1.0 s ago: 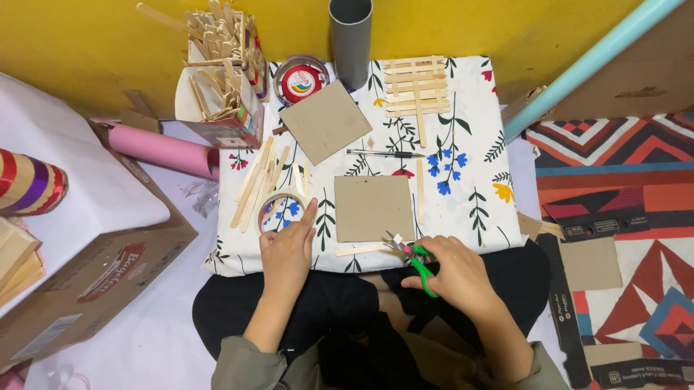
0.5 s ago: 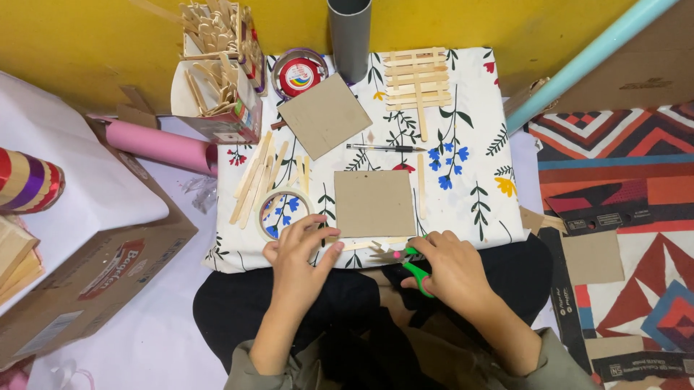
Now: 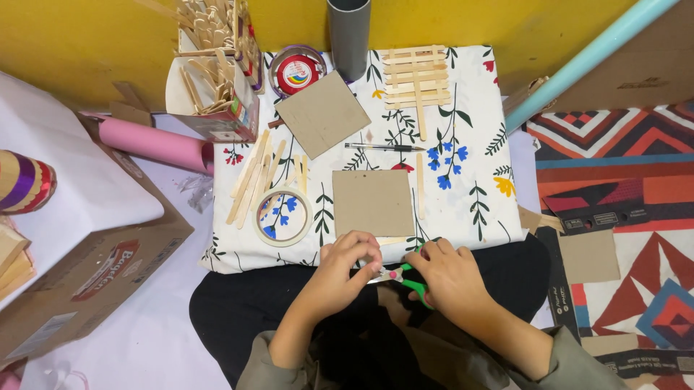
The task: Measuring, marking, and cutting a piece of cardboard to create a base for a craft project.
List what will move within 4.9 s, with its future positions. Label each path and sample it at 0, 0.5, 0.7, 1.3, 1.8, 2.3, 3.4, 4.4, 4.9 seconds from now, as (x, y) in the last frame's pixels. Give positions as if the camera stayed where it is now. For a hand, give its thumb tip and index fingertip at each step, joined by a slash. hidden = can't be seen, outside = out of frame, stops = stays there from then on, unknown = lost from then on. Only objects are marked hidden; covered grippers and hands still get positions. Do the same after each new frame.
green-handled scissors: (399, 276) (463, 190) (461, 186) (461, 186) (461, 186) (461, 186) (461, 186) (464, 189) (470, 199)
small piece of white tape: (381, 272) (354, 239) (356, 242) (386, 203) (339, 175) (337, 173) (338, 173) (335, 180) (335, 180)
left hand: (378, 268)/(379, 267) (345, 248)/(354, 240) (351, 249)/(361, 243) (355, 245)/(349, 218) (362, 232)/(353, 210) (363, 229)/(355, 208) (363, 230)/(355, 208) (310, 237)/(306, 230) (310, 236)/(299, 229)
right hand: (424, 295)/(410, 258) (473, 213)/(480, 182) (388, 240)/(386, 232) (395, 210)/(395, 208) (354, 179)/(353, 180) (352, 176)/(354, 178) (351, 176)/(358, 176) (483, 198)/(477, 186) (480, 221)/(485, 202)

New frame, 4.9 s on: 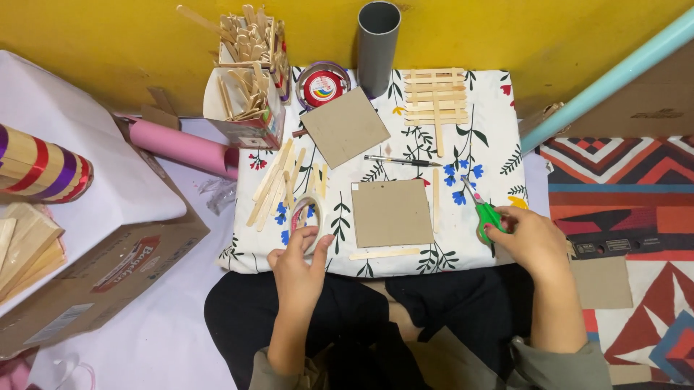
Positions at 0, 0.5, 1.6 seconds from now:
green-handled scissors: (484, 212) (433, 250) (390, 268)
roll of white tape: (306, 221) (341, 227) (353, 238)
left hand: (329, 239)/(318, 231) (342, 246)/(340, 230) (358, 259)/(358, 243)
right hand: (492, 234)/(497, 216) (427, 288)/(426, 242) (383, 305)/(388, 282)

